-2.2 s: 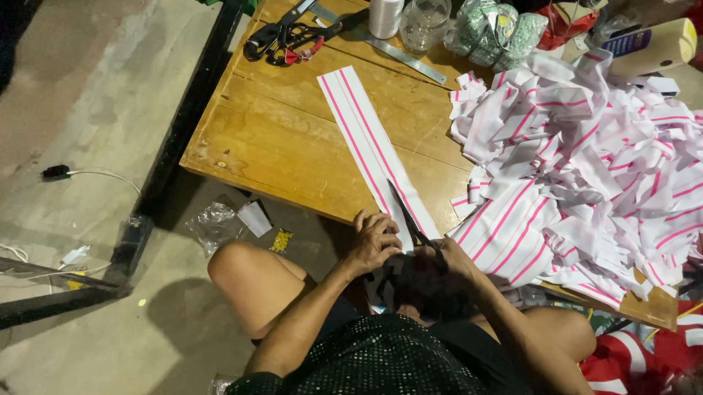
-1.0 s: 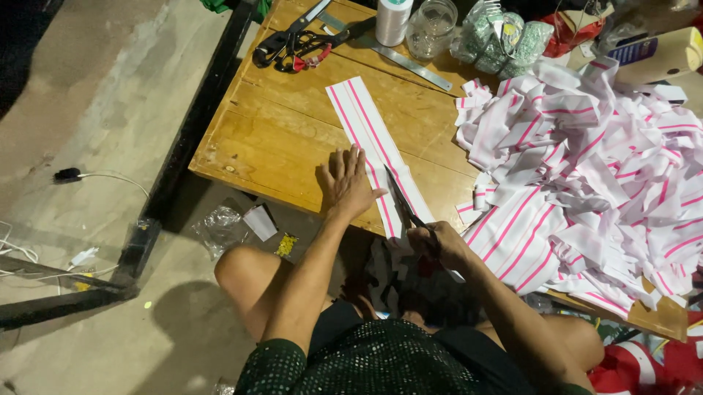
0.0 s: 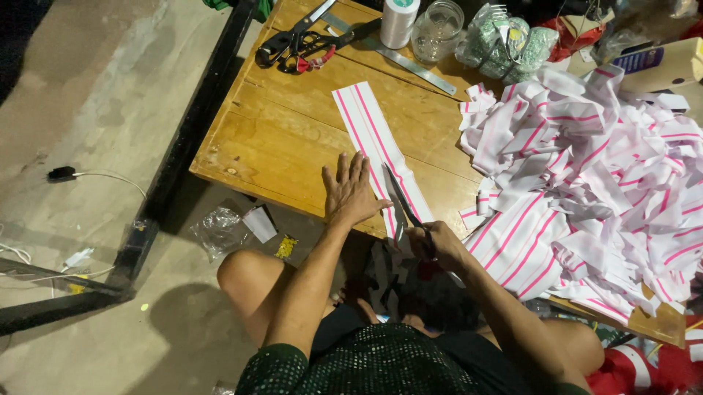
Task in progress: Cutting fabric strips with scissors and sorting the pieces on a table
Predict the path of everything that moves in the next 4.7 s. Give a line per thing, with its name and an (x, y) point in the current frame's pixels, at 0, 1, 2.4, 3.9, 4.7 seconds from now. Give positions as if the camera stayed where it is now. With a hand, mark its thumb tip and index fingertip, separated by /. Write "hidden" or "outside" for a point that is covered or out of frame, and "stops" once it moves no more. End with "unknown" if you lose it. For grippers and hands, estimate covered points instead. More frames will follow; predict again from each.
black tailor scissors: (412, 217) (405, 211) (390, 186) (381, 156) (376, 142)
left hand: (392, 203)/(366, 160) (392, 207)/(367, 161) (376, 177)/(360, 143) (364, 148)/(345, 115) (362, 149)/(345, 115)
right hand: (405, 230)/(416, 243) (396, 223)/(407, 235) (385, 201)/(393, 211) (371, 162)/(381, 178) (365, 151)/(375, 167)

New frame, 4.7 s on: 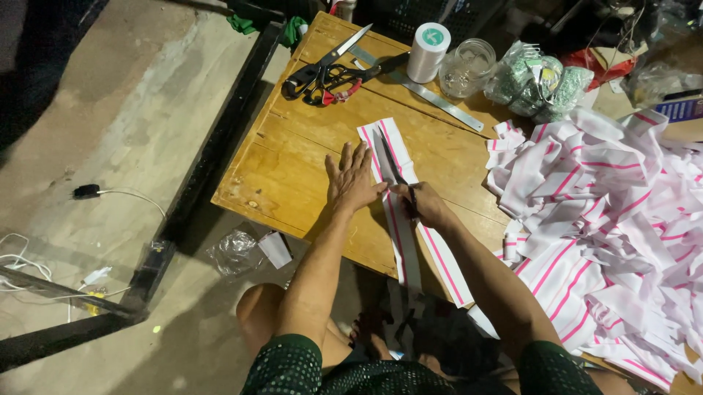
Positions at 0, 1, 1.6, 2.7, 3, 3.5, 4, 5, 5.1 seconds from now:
black tailor scissors: (401, 179) (429, 174) (478, 224) (483, 248) (492, 258) (479, 242) (482, 249) (503, 273) (503, 273)
long pink-striped white fabric strip: (406, 205) (411, 203) (429, 217) (426, 229) (423, 173) (373, 160) (386, 148) (429, 167) (429, 167)
left hand: (386, 184)/(370, 150) (385, 185)/(370, 150) (415, 231)/(421, 203) (415, 178)/(414, 182) (395, 133)/(397, 140) (355, 117)/(359, 124) (374, 134)/(366, 128) (477, 211)/(486, 210) (487, 221)/(493, 219)
right hand: (389, 187)/(399, 203) (416, 186)/(428, 198) (464, 251)/(476, 232) (450, 271)/(455, 248) (474, 246)/(477, 229) (447, 270)/(458, 244) (455, 278)/(463, 255) (484, 248)/(514, 200) (478, 243)/(491, 204)

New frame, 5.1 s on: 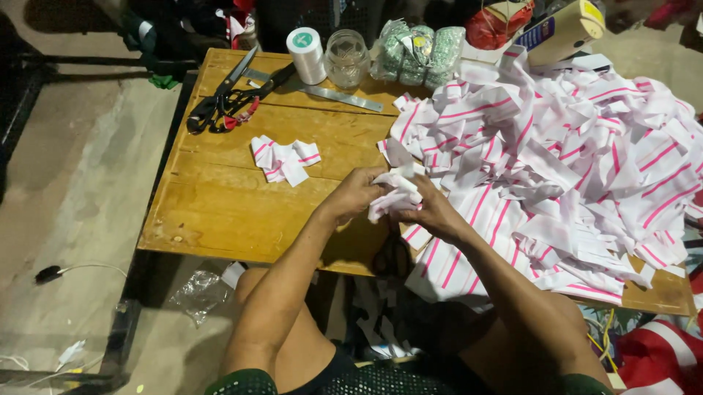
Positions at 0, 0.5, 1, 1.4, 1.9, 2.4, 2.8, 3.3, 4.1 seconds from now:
pink-striped white fabric scraps: (395, 192) (331, 183) (390, 200) (330, 140) (299, 143) stops
narrow pink-striped fabric scrap: hidden hidden hidden (429, 202) (434, 202) (413, 209) (437, 188) (424, 166) (335, 188)
left hand: (392, 192)/(395, 188) (330, 160)/(332, 183) (398, 219)/(412, 203) (304, 137)/(318, 126) (273, 162)/(255, 134) (404, 221)/(404, 202) (410, 225)/(424, 204) (372, 164)/(370, 161) (340, 201)/(346, 180)
right hand: (389, 215)/(395, 175) (425, 189)/(434, 194) (402, 191)/(402, 187) (443, 205)/(443, 196) (446, 215)/(449, 215) (426, 218)/(431, 217) (461, 185)/(461, 184) (435, 182)/(437, 193) (412, 242)/(400, 231)

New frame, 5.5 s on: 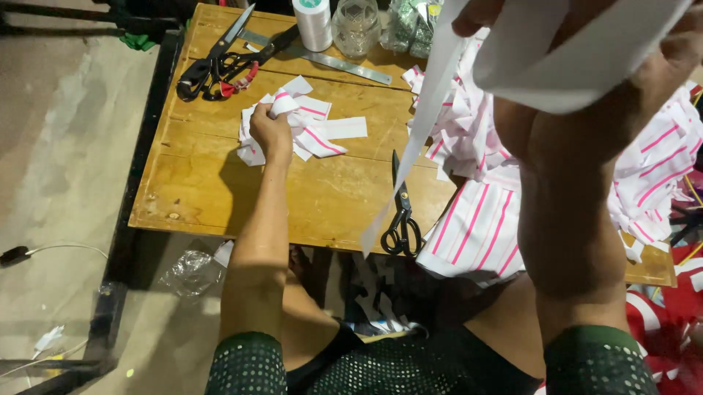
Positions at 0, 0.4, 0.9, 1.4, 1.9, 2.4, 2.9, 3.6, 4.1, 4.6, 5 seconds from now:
narrow pink-striped fabric scrap: (302, 123) (301, 123) (320, 142) (314, 130) (314, 130) (314, 130) hidden hidden hidden hidden hidden
plain white fabric strip: (516, 60) (470, 89) (356, 189) (367, 188) stops
pink-striped white fabric scrap: hidden hidden hidden (489, 116) (403, 167) (398, 163) (349, 107) (290, 116) (297, 115) stops
pink-striped white fabric scrap: hidden hidden hidden hidden hidden hidden hidden (390, 153) (383, 145) (376, 145) (402, 134)
left hand: (279, 115)/(278, 110) (279, 114)/(279, 112) (319, 125)/(310, 104) (364, 141)/(362, 124) (402, 173)/(398, 174) (394, 162)/(394, 129) (330, 88)/(331, 87) (315, 121)/(308, 101) (392, 149)/(396, 133) (384, 128)/(395, 127) (401, 124)/(413, 123)
right hand: (610, 19)/outside (502, 22)/(523, 43) (365, 186)/(364, 177) (474, 148)/(488, 122) (390, 208)/(386, 203) (424, 176)/(418, 166) (457, 142)/(452, 133) (407, 168)/(400, 160) (446, 133)/(444, 126) (444, 130)/(443, 117) (436, 126)/(434, 96)

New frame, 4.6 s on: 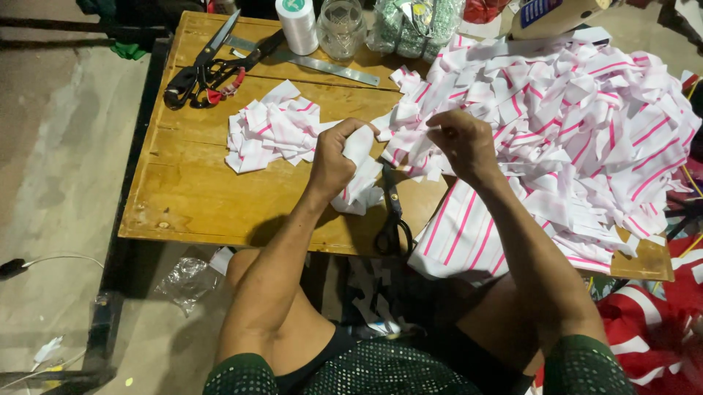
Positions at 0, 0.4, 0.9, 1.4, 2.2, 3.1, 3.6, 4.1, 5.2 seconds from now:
pink-striped white fabric scrap: (360, 154) (381, 144) (222, 46) (275, 129) (258, 139) (258, 139) hidden hidden hidden
pink-striped white fabric scrap: hidden hidden (397, 149) (397, 153) (317, 147) (342, 126) (251, 43) (274, 139) (274, 139)
left hand: (368, 136)/(379, 134) (383, 133)/(394, 132) (173, 9)/(173, 19) (290, 162)/(300, 135) (314, 145)/(322, 141) (347, 123)/(352, 109) (239, 35)/outside (333, 189)/(341, 159) (375, 157)/(370, 124)
right hand: (432, 134)/(430, 121) (411, 137)/(409, 107) (419, 144)/(418, 146) (406, 174)/(401, 165) (420, 121)/(418, 119) (421, 178)/(416, 169) (429, 189)/(427, 185) (440, 188)/(436, 179) (398, 136)/(405, 141)

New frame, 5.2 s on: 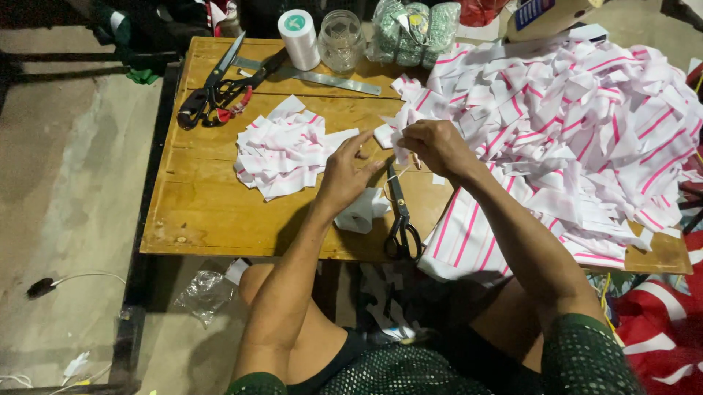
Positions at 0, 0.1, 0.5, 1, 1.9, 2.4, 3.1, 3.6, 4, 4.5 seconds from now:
pink-striped white fabric pieces: (392, 132) (395, 139) (385, 138) (324, 158) (368, 148) (260, 92) (281, 152) stops
small white fabric offcut: hidden hidden hidden hidden hidden (402, 153) (402, 153) (403, 154) (363, 179) hidden
left hand: (380, 164)/(373, 132) (400, 169)/(389, 125) (384, 158)/(377, 166) (324, 136)/(326, 132) (370, 119)/(368, 118) (211, 50)/(224, 26) (367, 174)/(364, 146) (351, 165)/(346, 147) (374, 184)/(377, 146) (412, 190)/(423, 183)
right hand: (402, 142)/(408, 146) (396, 151)/(397, 148) (406, 97)/(411, 108) (418, 149)/(422, 144) (423, 141)/(415, 114) (421, 185)/(420, 178) (423, 197)/(425, 196) (405, 143)/(412, 133) (372, 179)/(373, 175) (372, 123)/(375, 121)

